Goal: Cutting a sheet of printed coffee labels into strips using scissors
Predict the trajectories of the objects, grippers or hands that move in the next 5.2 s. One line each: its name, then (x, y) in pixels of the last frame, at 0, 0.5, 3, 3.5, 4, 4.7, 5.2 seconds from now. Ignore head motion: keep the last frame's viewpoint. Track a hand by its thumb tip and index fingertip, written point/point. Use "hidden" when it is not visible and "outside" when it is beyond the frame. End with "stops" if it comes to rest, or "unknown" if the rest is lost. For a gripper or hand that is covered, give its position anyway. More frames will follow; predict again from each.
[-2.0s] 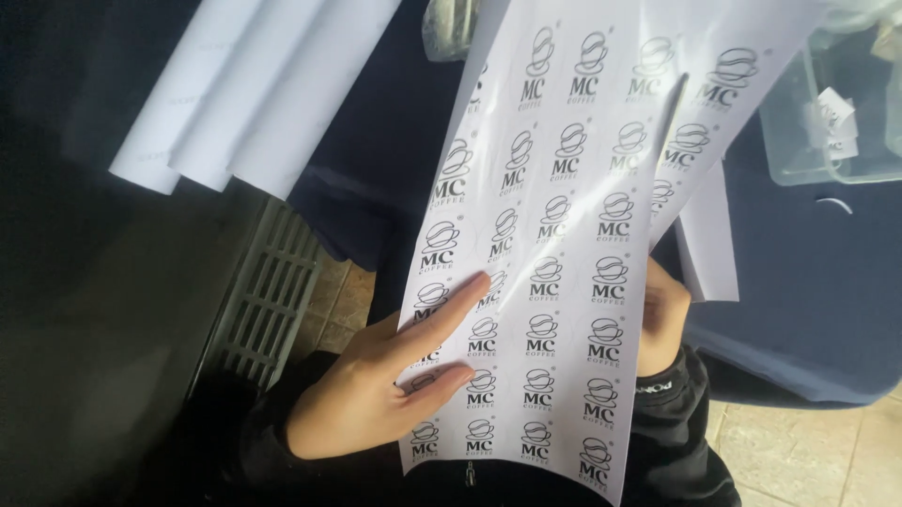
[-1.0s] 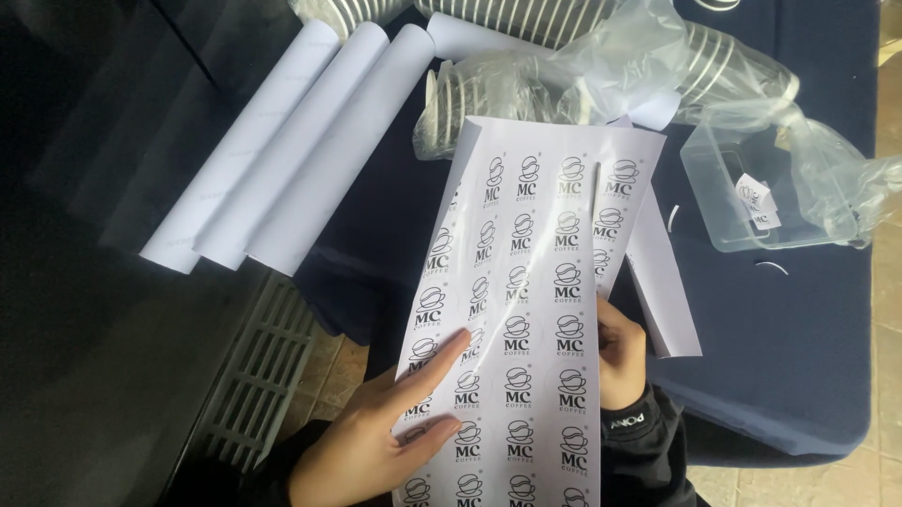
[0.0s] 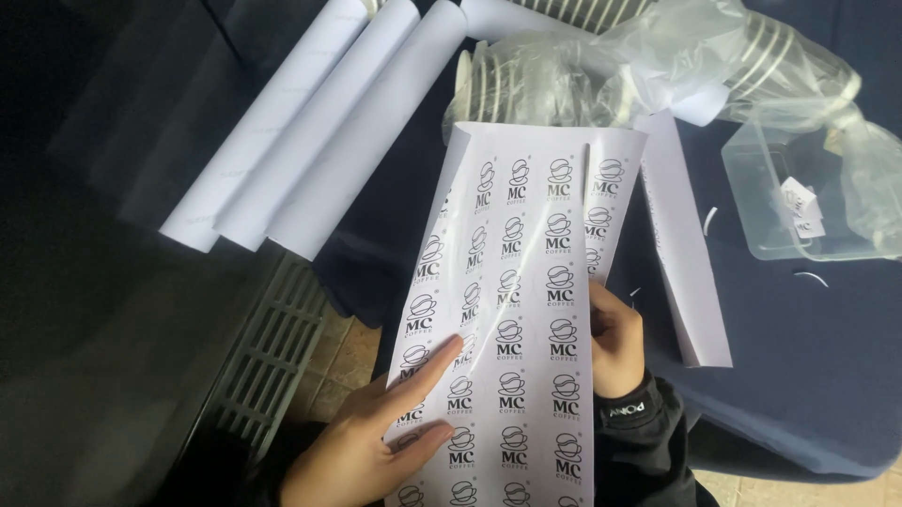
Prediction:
printed coffee label sheet: (502, 321) (500, 332) (466, 276) (463, 263) (475, 271) (460, 246) (468, 233)
black-handled scissors: (585, 190) (587, 188) hidden (683, 383) (601, 262) (658, 266) (841, 211)
strip of coffee labels: hidden hidden (546, 217) (546, 217) (559, 231) (581, 286) (728, 262)
left hand: (445, 432)/(455, 347) (452, 430)/(455, 349) (457, 359)/(433, 279) (455, 349)/(435, 275) (466, 352)/(449, 278) (468, 351)/(444, 275) (466, 338)/(445, 266)

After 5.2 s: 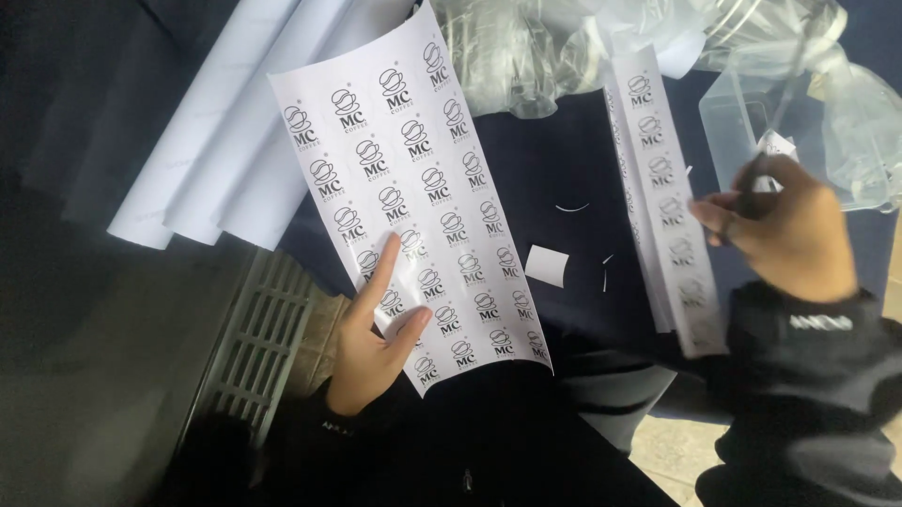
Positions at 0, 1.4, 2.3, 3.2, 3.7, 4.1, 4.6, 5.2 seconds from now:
printed coffee label sheet: (416, 204) (434, 168) (475, 210) (470, 207) (465, 208) stops
black-handled scissors: (768, 141) (540, 368) (529, 332) (526, 333) (532, 331) (532, 326) (531, 326) (539, 319)
strip of coffee labels: (668, 204) (585, 284) stops
left hand: (427, 310)/(396, 242) (408, 233)/(370, 149) (410, 257)/(408, 179) (410, 252)/(405, 161) (410, 259)/(396, 153) (401, 260)/(391, 135) (421, 264)/(397, 154) (423, 261)/(398, 144)
right hand: (701, 210)/(728, 200) (538, 441)/(531, 388) (518, 418)/(492, 352) (514, 415)/(487, 354) (512, 407)/(500, 365) (511, 403)/(502, 363) (510, 402)/(501, 370) (509, 393)/(503, 359)

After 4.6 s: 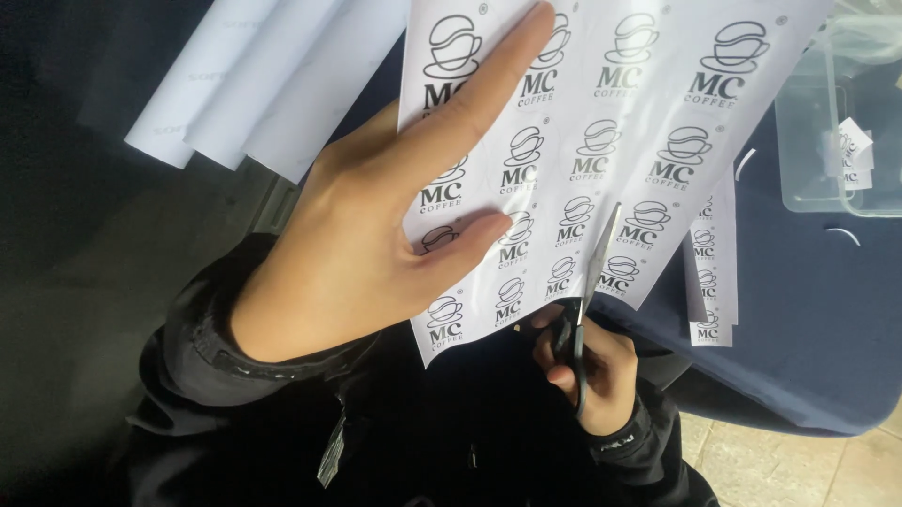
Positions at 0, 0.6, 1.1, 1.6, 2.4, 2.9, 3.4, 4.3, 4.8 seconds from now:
printed coffee label sheet: (575, 148) (577, 140) (586, 148) (581, 146) (585, 152) (584, 162) (580, 133) (559, 131) (517, 139)
black-handled scissors: (585, 300) (592, 295) (603, 281) (601, 280) (611, 265) (621, 223) (613, 217) (599, 216) (615, 363)
left hand: (503, 205)/(528, 51) (506, 203)/(528, 40) (509, 229)/(533, 100) (508, 230)/(529, 98) (511, 250)/(529, 124) (512, 260)/(527, 136) (500, 276)/(514, 155) (488, 261)/(496, 152) (450, 245)/(466, 151)
right hand: (559, 375)/(540, 343) (553, 367)/(541, 333) (548, 336)/(553, 360) (553, 330)/(568, 360) (559, 330)/(589, 358) (571, 345)/(582, 292) (562, 315)/(578, 305) (559, 332)/(595, 261) (597, 404)/(574, 393)

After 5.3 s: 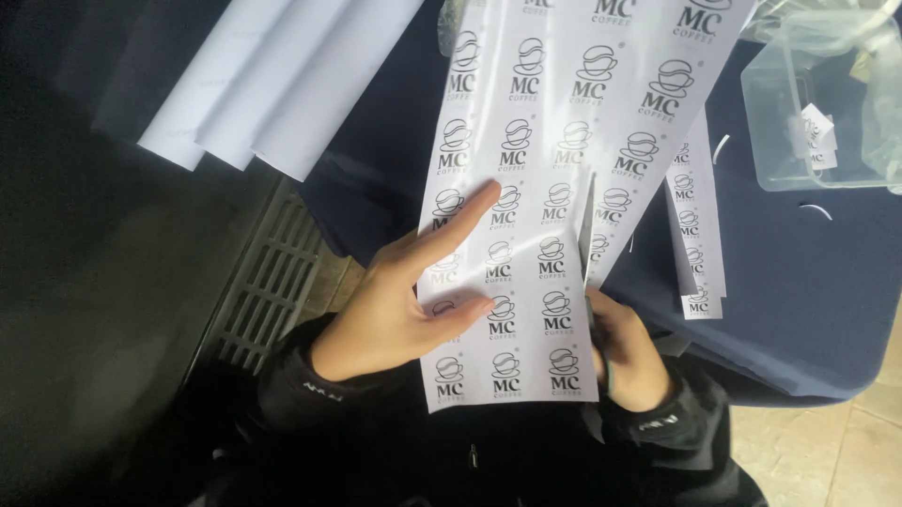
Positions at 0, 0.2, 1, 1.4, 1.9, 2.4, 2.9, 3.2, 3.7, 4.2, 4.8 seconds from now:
printed coffee label sheet: (543, 176) (557, 178) (559, 176) (565, 175) (579, 186) (576, 183) (583, 190) (581, 186) (566, 184) (546, 239) (561, 245)
black-handled scissors: (586, 261) (592, 231) (610, 232) (615, 230) (637, 218) (635, 209) (648, 202) (650, 194) (643, 189) (647, 233) (665, 236)
left hand: (490, 298)/(489, 194) (497, 298)/(499, 204) (504, 299)/(508, 207) (508, 301)/(513, 205) (515, 307)/(525, 211) (517, 307)/(527, 210) (522, 317)/(531, 216) (521, 319)/(529, 220) (513, 327)/(523, 217) (519, 314)/(515, 221) (528, 318)/(524, 227)
right hand: (556, 337)/(543, 293) (556, 323)/(571, 323) (571, 323)/(596, 331) (580, 321)/(607, 334) (584, 318)/(613, 333) (584, 314)/(614, 330) (585, 296)/(613, 314) (584, 292)/(606, 309) (568, 293)/(590, 306) (595, 319)/(622, 334) (599, 305)/(623, 321)

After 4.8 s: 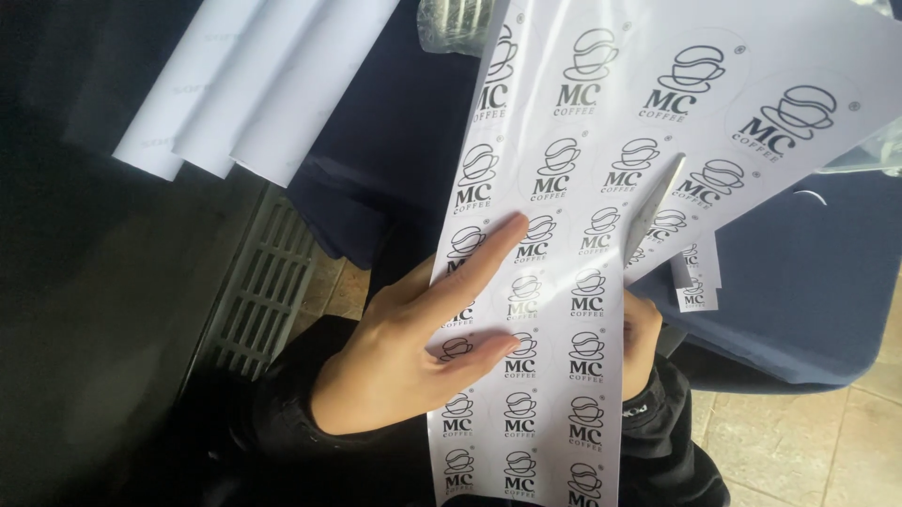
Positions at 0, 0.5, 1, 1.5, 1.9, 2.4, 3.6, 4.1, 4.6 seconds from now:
printed coffee label sheet: (550, 251) (576, 256) (588, 274) (584, 275) (582, 271) (586, 282) (587, 294) (578, 287) (558, 287)
black-handled scissors: (645, 218) (643, 189) (650, 188) (648, 184) (645, 181) (666, 166) (680, 147) (693, 137) (663, 105)
left hand: (511, 327)/(509, 233) (531, 338)/(536, 236) (543, 362)/(548, 274) (541, 363)/(545, 271) (538, 360)/(542, 266) (539, 363)/(549, 275) (545, 377)/(558, 289) (537, 372)/(552, 284) (527, 362)/(524, 268)
right hand: (576, 288)/(599, 305) (558, 291)/(575, 305) (558, 288)/(575, 301) (563, 289)/(580, 303) (565, 290)/(581, 305) (568, 288)/(584, 304) (564, 284)/(581, 300) (593, 261)/(621, 285) (594, 239)/(631, 269)

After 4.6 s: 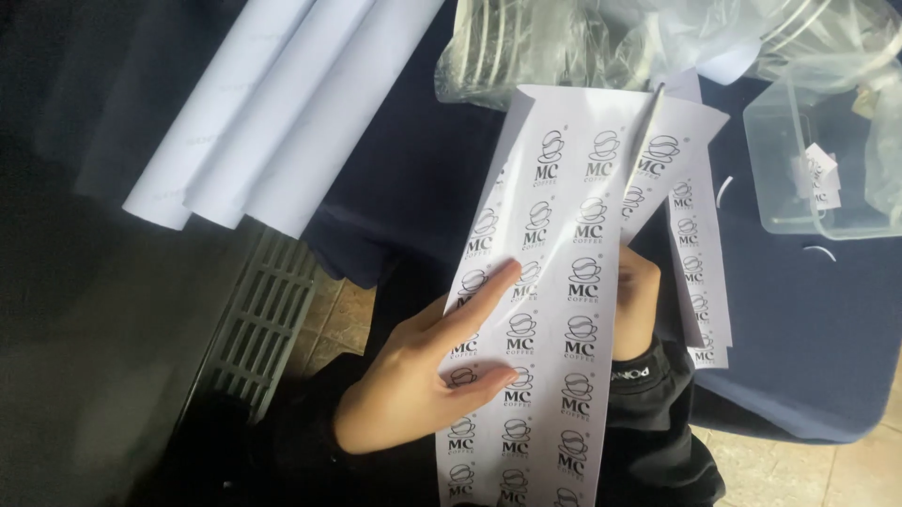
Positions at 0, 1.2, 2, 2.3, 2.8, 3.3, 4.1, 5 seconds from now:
printed coffee label sheet: (538, 296) (422, 182) (429, 270) (446, 265) (527, 268) (513, 240) (622, 300) (609, 307)
black-handled scissors: (638, 152) (603, 243) (865, 254) (791, 205) (673, 375) (563, 430) (582, 385) (582, 387)
strip of coffee labels: hidden (537, 226) (769, 317) (717, 316) stops
left hand: (515, 365)/(507, 276) (442, 232)/(416, 168) (442, 336)/(408, 260) (444, 327)/(431, 277) (509, 333)/(485, 255) (470, 277)/(442, 211) (520, 339)/(578, 284) (527, 336)/(555, 273)
right hand: (588, 268)/(619, 293) (569, 260)/(607, 252) (763, 268)/(826, 272) (772, 260)/(805, 224) (573, 363)/(619, 363) outside/(536, 427) (540, 443)/(533, 416) (540, 437)/(534, 433)

